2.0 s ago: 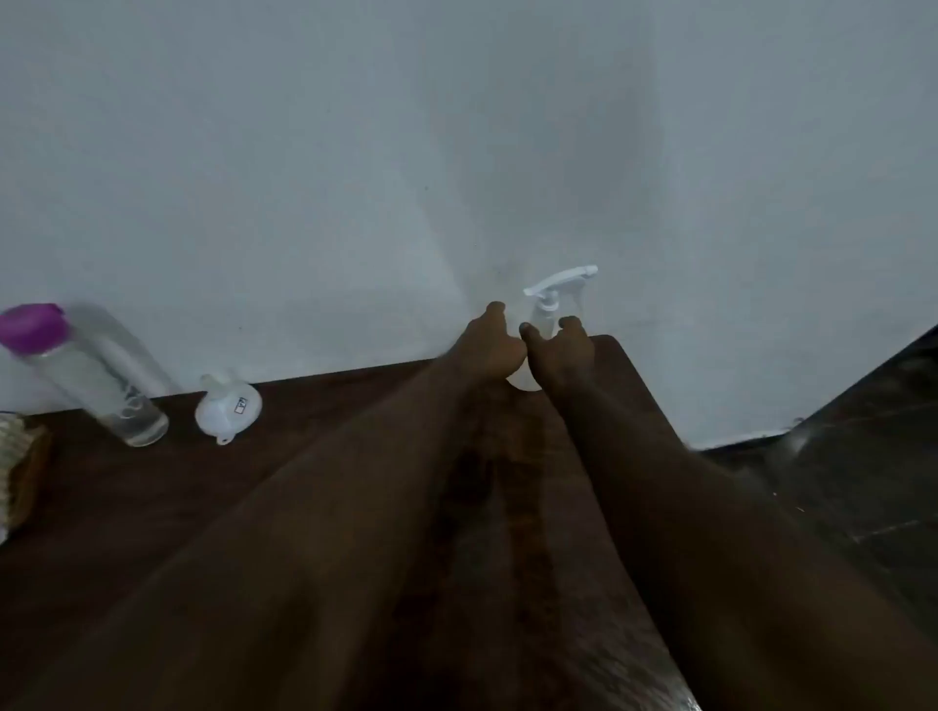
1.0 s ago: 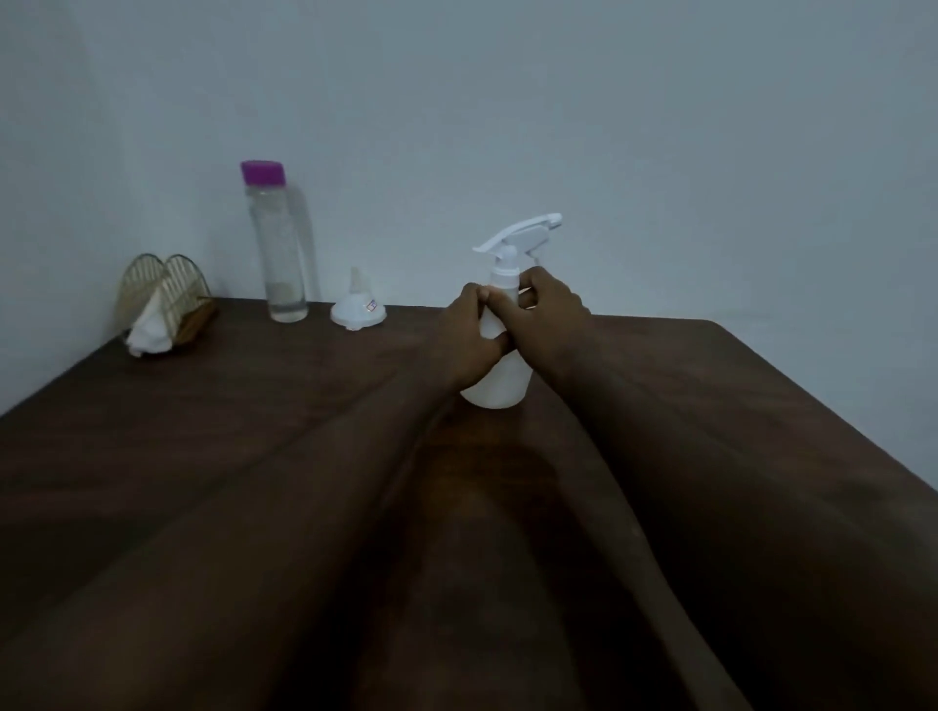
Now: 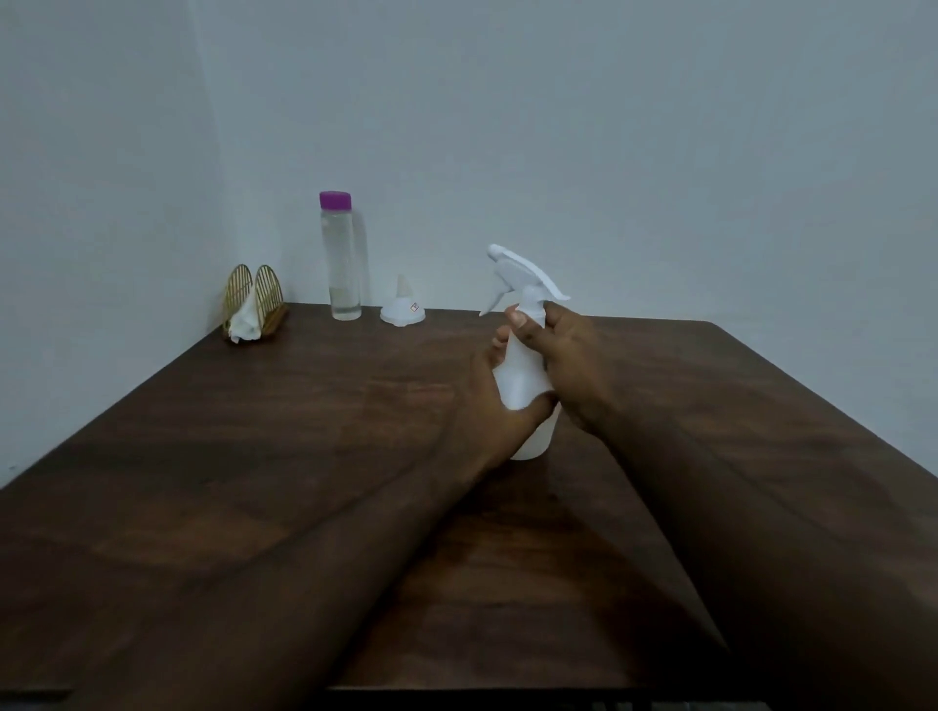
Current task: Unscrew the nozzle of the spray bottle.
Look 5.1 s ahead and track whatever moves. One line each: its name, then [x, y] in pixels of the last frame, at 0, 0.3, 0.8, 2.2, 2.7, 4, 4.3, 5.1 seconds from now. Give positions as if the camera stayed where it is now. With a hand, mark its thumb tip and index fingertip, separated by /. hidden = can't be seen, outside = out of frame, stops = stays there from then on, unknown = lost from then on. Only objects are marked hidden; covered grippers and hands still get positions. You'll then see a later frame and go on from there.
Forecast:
translucent white spray bottle: [525, 393] [525, 399] [512, 401] [514, 404] [513, 411] stops
white trigger spray nozzle with tube: [525, 277] [521, 281] [506, 280] stops
left hand: [543, 384]/[499, 365] [552, 371]/[466, 317] [528, 364]/[448, 299] [528, 362]/[454, 294] [535, 370]/[474, 299] stops
right hand: [507, 315]/[501, 329] [510, 318]/[518, 312] [492, 319]/[501, 318] [498, 321]/[497, 336] [497, 325]/[518, 317] [565, 354]/[554, 363] [501, 322]/[525, 316] [511, 323]/[504, 320]

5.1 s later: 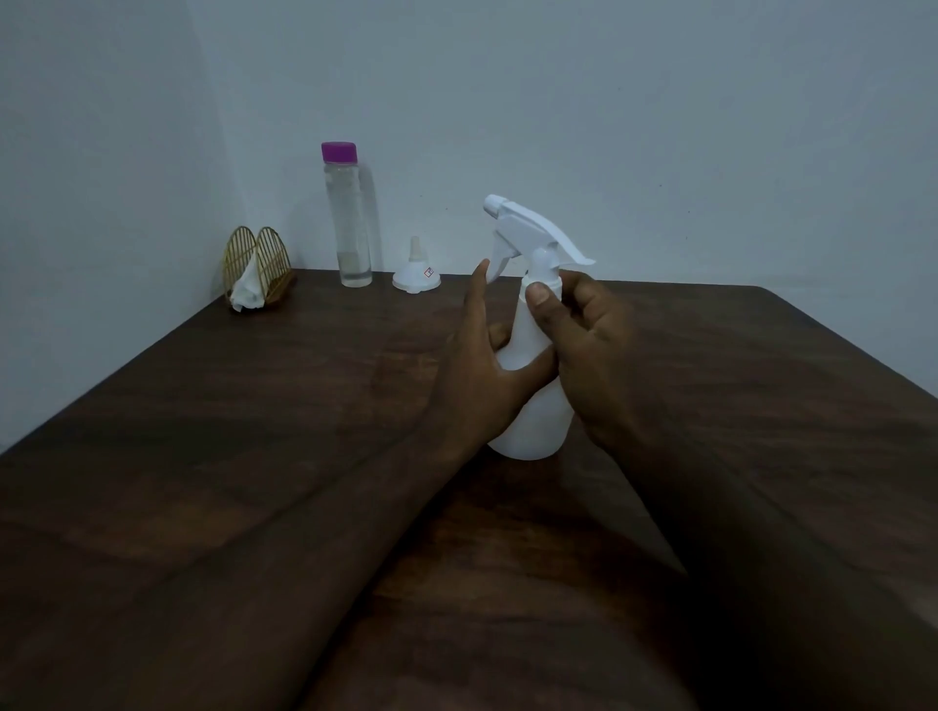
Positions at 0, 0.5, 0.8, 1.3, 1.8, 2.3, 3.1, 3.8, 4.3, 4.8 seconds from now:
translucent white spray bottle: [533, 390] [533, 390] [532, 389] [534, 388] [535, 387] [532, 387] [477, 322] [463, 318] stops
white trigger spray nozzle with tube: [532, 235] [533, 234] [532, 234] [532, 233] [534, 232] [537, 217] [670, 287] [677, 297] [673, 308] [673, 314]
left hand: [558, 340]/[483, 257] [559, 342]/[481, 257] [561, 341]/[476, 255] [564, 341]/[474, 255] [562, 346]/[473, 253] [558, 345]/[457, 255] [502, 322]/[475, 276] [476, 328]/[463, 278] stops
right hand: [532, 285]/[525, 282] [533, 283]/[560, 246] [534, 287]/[564, 246] [545, 285]/[565, 242] [514, 279]/[554, 234] [534, 233]/[547, 253] [683, 268]/[665, 270] [692, 278]/[669, 280] [692, 295]/[667, 289] [700, 300]/[667, 300]

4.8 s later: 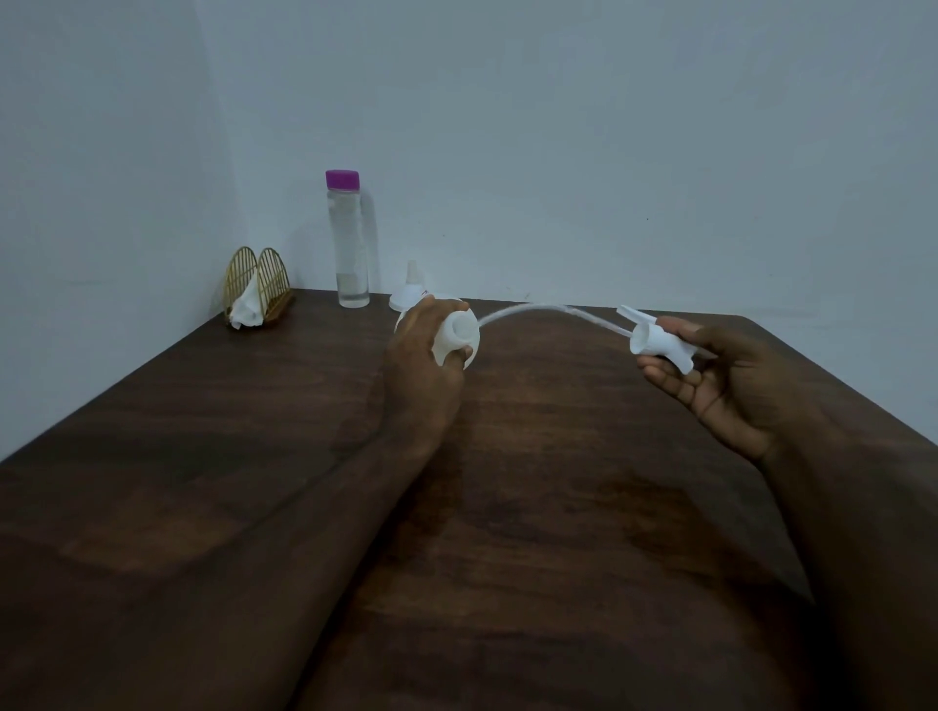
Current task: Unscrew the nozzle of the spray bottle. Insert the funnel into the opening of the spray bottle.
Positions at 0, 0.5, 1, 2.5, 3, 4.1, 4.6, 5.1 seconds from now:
translucent white spray bottle: [453, 339] [455, 339] [457, 340] [471, 355] [507, 396] [542, 395] [530, 380] [530, 380]
white trigger spray nozzle with tube: [658, 340] [653, 354] [659, 336] [725, 300] [829, 309] [736, 415] stops
left hand: [468, 350]/[459, 302] [471, 349]/[456, 300] [470, 350]/[457, 302] [497, 333]/[465, 283] [530, 349]/[500, 312] [566, 390]/[527, 339] [471, 317]/[473, 320] [388, 356]/[379, 335]
right hand: [683, 328]/[653, 328] [670, 339]/[644, 346] [673, 338]/[655, 335] [744, 288]/[718, 282] [809, 325]/[805, 304] [716, 429]/[731, 408] [543, 373]/[565, 414] [376, 350]/[385, 343]

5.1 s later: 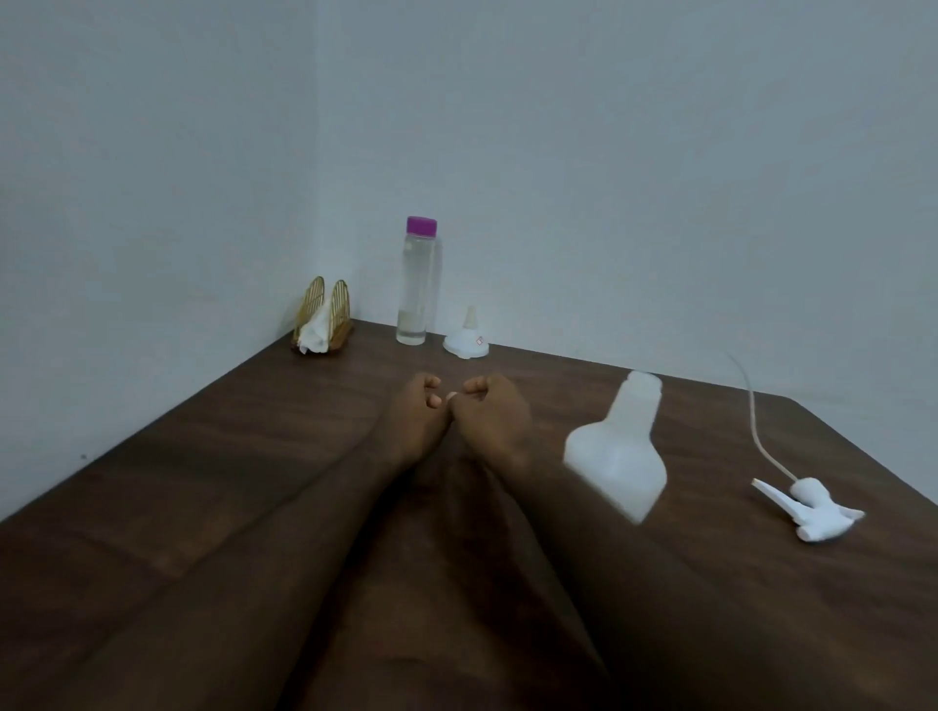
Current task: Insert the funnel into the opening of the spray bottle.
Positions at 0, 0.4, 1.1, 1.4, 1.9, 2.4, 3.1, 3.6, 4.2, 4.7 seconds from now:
white plastic funnel: [466, 340] [466, 340] [463, 333] [442, 348] [462, 381] [578, 320] [724, 344] [680, 342] [626, 351] [629, 324]
left hand: [455, 400]/[446, 377] [449, 384]/[418, 353] [441, 373]/[408, 343] [418, 387]/[407, 347] [428, 348]/[450, 362] [518, 313]/[545, 332] [659, 418]/[635, 397] [644, 414]/[605, 378] [633, 413]/[598, 375] [630, 398]/[591, 354]
right hand: [454, 395]/[460, 388] [433, 347]/[464, 345] [440, 341]/[464, 344] [431, 364]/[436, 376] [438, 388]/[464, 386] [559, 331]/[607, 289] [743, 301]/[729, 299] [674, 305]/[661, 317] [595, 319]/[626, 288] [587, 329]/[616, 274]

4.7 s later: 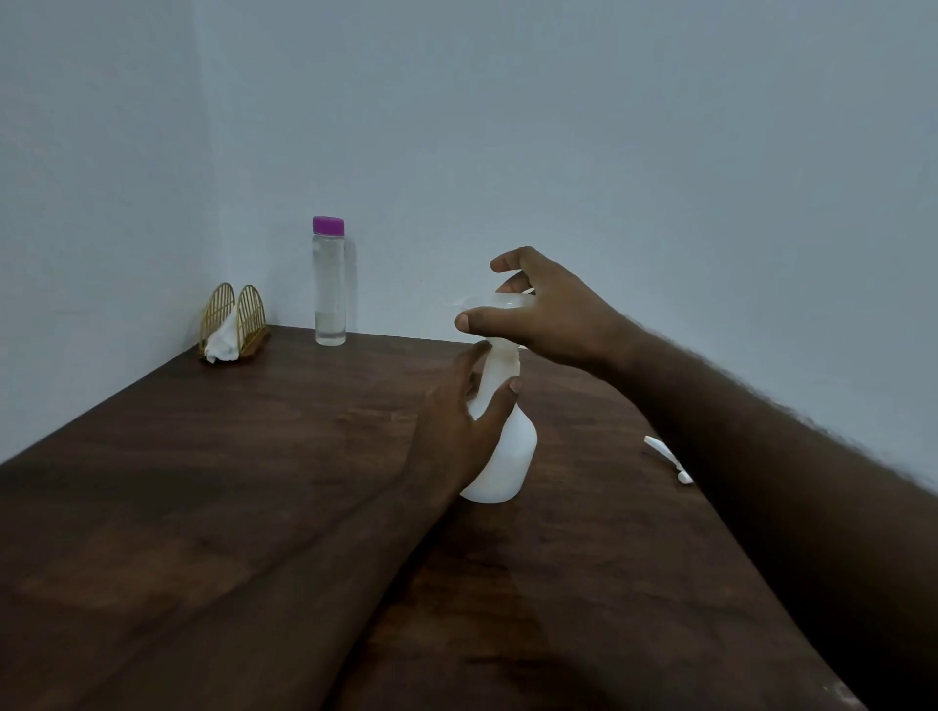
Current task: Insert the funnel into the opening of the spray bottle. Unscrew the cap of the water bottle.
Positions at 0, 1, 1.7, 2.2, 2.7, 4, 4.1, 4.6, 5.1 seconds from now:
clear water bottle: [330, 289] [330, 289] [330, 289] [330, 289] [330, 289] [340, 356] [352, 376] [393, 444] [392, 445]
purple bottle cap: [328, 226] [328, 226] [328, 226] [328, 226] [328, 226] [338, 262] [353, 273] [402, 313] [400, 315]
left hand: [514, 375]/[481, 338] [511, 376]/[480, 343] [491, 375]/[464, 343] unknown
right hand: [459, 313]/[491, 261] [472, 310]/[501, 259] [485, 260]/[516, 223] [315, 382]/[325, 398] [285, 335]/[323, 328] [309, 386]/[341, 366] [308, 410]/[349, 385] [368, 461]/[384, 418] [358, 400]/[361, 387]

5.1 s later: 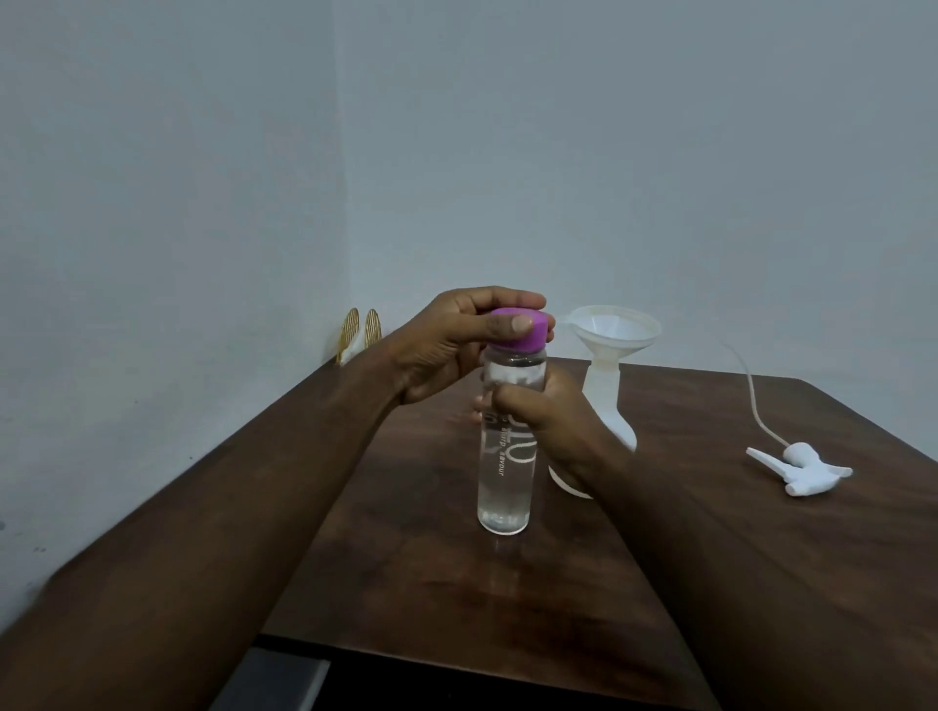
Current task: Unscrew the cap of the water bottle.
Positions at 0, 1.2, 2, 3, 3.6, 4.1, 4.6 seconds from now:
left hand: [526, 326]/[541, 309] [555, 342]/[549, 335] [586, 307]/[556, 332] [543, 279]/[550, 310] [495, 257]/[520, 290] [487, 258]/[509, 286] [462, 261]/[490, 296]
right hand: [486, 398]/[483, 390] [481, 393]/[491, 363] [483, 413]/[476, 393] [471, 398]/[476, 385] stops

